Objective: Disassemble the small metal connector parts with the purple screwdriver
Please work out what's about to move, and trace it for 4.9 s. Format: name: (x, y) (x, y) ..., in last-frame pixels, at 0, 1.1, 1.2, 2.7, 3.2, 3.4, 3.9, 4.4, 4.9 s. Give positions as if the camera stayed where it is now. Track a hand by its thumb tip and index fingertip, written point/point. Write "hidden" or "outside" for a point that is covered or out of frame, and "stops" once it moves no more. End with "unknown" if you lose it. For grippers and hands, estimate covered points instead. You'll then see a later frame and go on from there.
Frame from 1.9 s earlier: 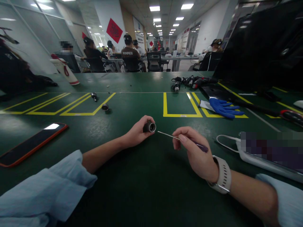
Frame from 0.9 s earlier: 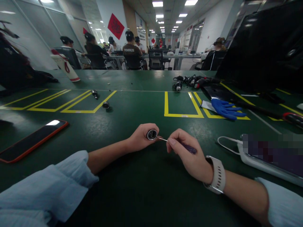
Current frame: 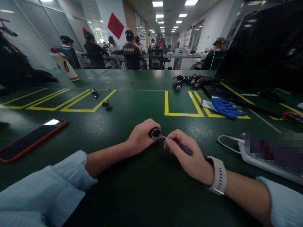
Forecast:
purple screwdriver: (179, 145) (182, 142) (180, 143) (179, 150) (180, 148) (179, 148) (175, 150) (174, 150) (173, 148)
metal connector with silver rim: (155, 133) (157, 128) (158, 129) (157, 130) (155, 130) (139, 120) (88, 109) (91, 109) (98, 109)
left hand: (160, 136)/(160, 131) (160, 130)/(162, 123) (160, 130)/(163, 124) (158, 128)/(163, 123) (156, 127)/(161, 124) (141, 119)/(143, 115) (93, 108)/(93, 100) (97, 111)/(96, 108) (99, 114)/(104, 107)
right hand: (167, 140)/(166, 147) (172, 138)/(169, 143) (170, 139)/(167, 143) (169, 147)/(167, 150) (170, 146)/(167, 150) (170, 147)/(167, 151) (165, 148)/(163, 153) stops

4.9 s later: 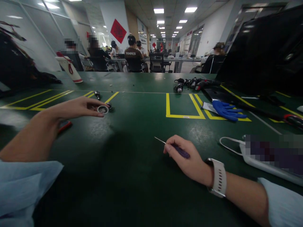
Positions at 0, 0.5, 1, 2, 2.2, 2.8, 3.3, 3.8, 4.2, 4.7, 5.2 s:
purple screwdriver: (175, 148) (212, 134) (204, 163) (201, 151) (199, 149) (198, 148) (199, 149) (199, 155) (199, 149) (196, 151) (200, 153)
metal connector with silver rim: (102, 110) (168, 136) (166, 150) (167, 151) (166, 150) (166, 150) (166, 151) (166, 151) (166, 148) (164, 149) (163, 147)
left hand: (103, 115)/(108, 108) (179, 152)/(174, 135) (177, 155)/(170, 153) (175, 152)/(169, 153) (175, 151)/(169, 153) (174, 151)/(168, 152) (174, 151)/(168, 153) (173, 151)/(169, 152) (174, 150)/(168, 150) (174, 151)/(168, 153) (173, 148)/(166, 150)
right hand: (166, 147)/(165, 152) (205, 115)/(214, 136) (182, 155)/(187, 162) (184, 144)/(190, 154) (185, 143)/(190, 153) (185, 141)/(190, 150) (183, 142)/(190, 151) (181, 148)/(187, 160) (183, 142)/(188, 151) (182, 146)/(185, 154) (185, 146)/(188, 155)

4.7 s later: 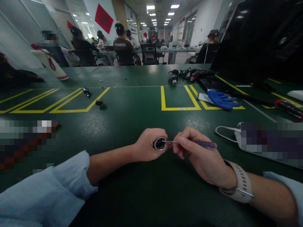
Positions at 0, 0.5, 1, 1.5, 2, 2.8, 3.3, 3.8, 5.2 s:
purple screwdriver: (193, 144) (197, 145) (191, 149) (196, 141) (191, 161) (186, 163) (188, 163) (188, 162) (187, 159)
metal connector with silver rim: (160, 144) (159, 141) (159, 141) (159, 140) (159, 138) (155, 137) (157, 139) (155, 140) (176, 99)
left hand: (171, 145)/(164, 148) (170, 142)/(162, 144) (169, 143)/(162, 145) (171, 142)/(164, 144) (170, 139)/(162, 143) (169, 138)/(161, 142) (169, 139)/(161, 143) (169, 140)/(161, 144) (181, 104)/(180, 100)
right hand: (179, 140)/(182, 147) (181, 139)/(185, 148) (176, 145)/(177, 150) (182, 136)/(186, 144) (174, 158)/(176, 164) (172, 160)/(169, 162) (173, 158)/(171, 163) (174, 161)/(172, 163) (175, 157)/(170, 156)

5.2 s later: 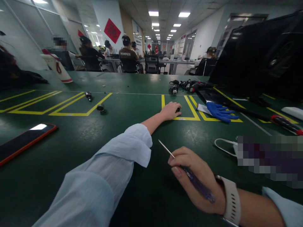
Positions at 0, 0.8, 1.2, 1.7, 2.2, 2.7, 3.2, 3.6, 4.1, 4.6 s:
purple screwdriver: (187, 172) (186, 174) (186, 175) (189, 176) (191, 170) (181, 158) (179, 159) (178, 161) (171, 162) (166, 147)
metal connector with silver rim: (101, 108) (108, 109) (109, 109) (138, 128) (147, 138) (149, 134) (150, 135) (144, 139) (141, 136) (144, 140)
left hand: (181, 113)/(180, 109) (111, 98)/(105, 97) (114, 110)/(113, 111) (142, 134)/(142, 134) (153, 139)/(153, 135) (147, 138)/(152, 124) (152, 139)/(154, 126) (143, 147)/(153, 141) (142, 144)/(151, 138) (148, 145)/(150, 129)
right hand: (176, 169)/(170, 168) (174, 173)/(168, 173) (173, 173)/(167, 174) (176, 172)/(170, 174) (178, 167)/(173, 167) (169, 158)/(164, 160) (169, 155)/(162, 162) (167, 159)/(161, 165) (162, 162)/(157, 166) (155, 144)/(155, 159)

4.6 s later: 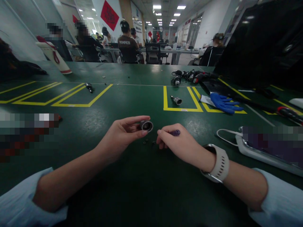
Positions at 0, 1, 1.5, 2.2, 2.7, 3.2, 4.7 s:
purple screwdriver: (168, 136) (168, 150) (165, 155) (169, 142) (172, 140) (174, 140) (162, 154)
metal connector with silver rim: (146, 126) (141, 129) (141, 129) (141, 125) (141, 127) (142, 128) (141, 131)
left hand: (150, 133)/(152, 118) (147, 132)/(145, 125) (145, 132)/(146, 126) (145, 128)/(145, 120) (144, 131)/(145, 121) (145, 133)/(146, 122) (143, 132)/(144, 127)
right hand: (157, 132)/(157, 147) (157, 146)/(149, 151) (155, 150)/(148, 159) (157, 135)/(155, 148) (160, 137)/(161, 153) (163, 133)/(155, 143) (150, 153)/(148, 160)

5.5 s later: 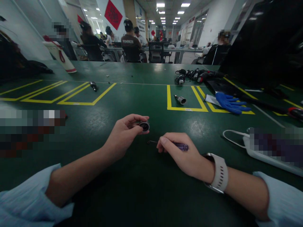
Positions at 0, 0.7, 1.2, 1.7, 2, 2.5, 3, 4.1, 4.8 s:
purple screwdriver: (172, 144) (175, 141) (179, 142) (159, 128) (155, 128) (159, 130) (162, 127) (158, 134) (156, 141)
metal connector with silver rim: (143, 126) (145, 127) (146, 126) (134, 113) (136, 115) (138, 117) (138, 119) (141, 123) (141, 124)
left hand: (147, 127)/(148, 121) (150, 128)/(150, 120) (149, 127)/(149, 119) (137, 113)/(135, 108) (138, 115)/(138, 110) (142, 118)/(140, 112) (142, 119)/(141, 113) (145, 122)/(145, 116) (145, 121)/(146, 117)
right hand: (160, 139)/(159, 153) (162, 136)/(165, 152) (166, 135)/(161, 150) (151, 124)/(149, 131) (146, 125)/(144, 131) (152, 132)/(153, 141) (153, 124)/(148, 129) (149, 131)/(146, 137) (148, 137)/(146, 142)

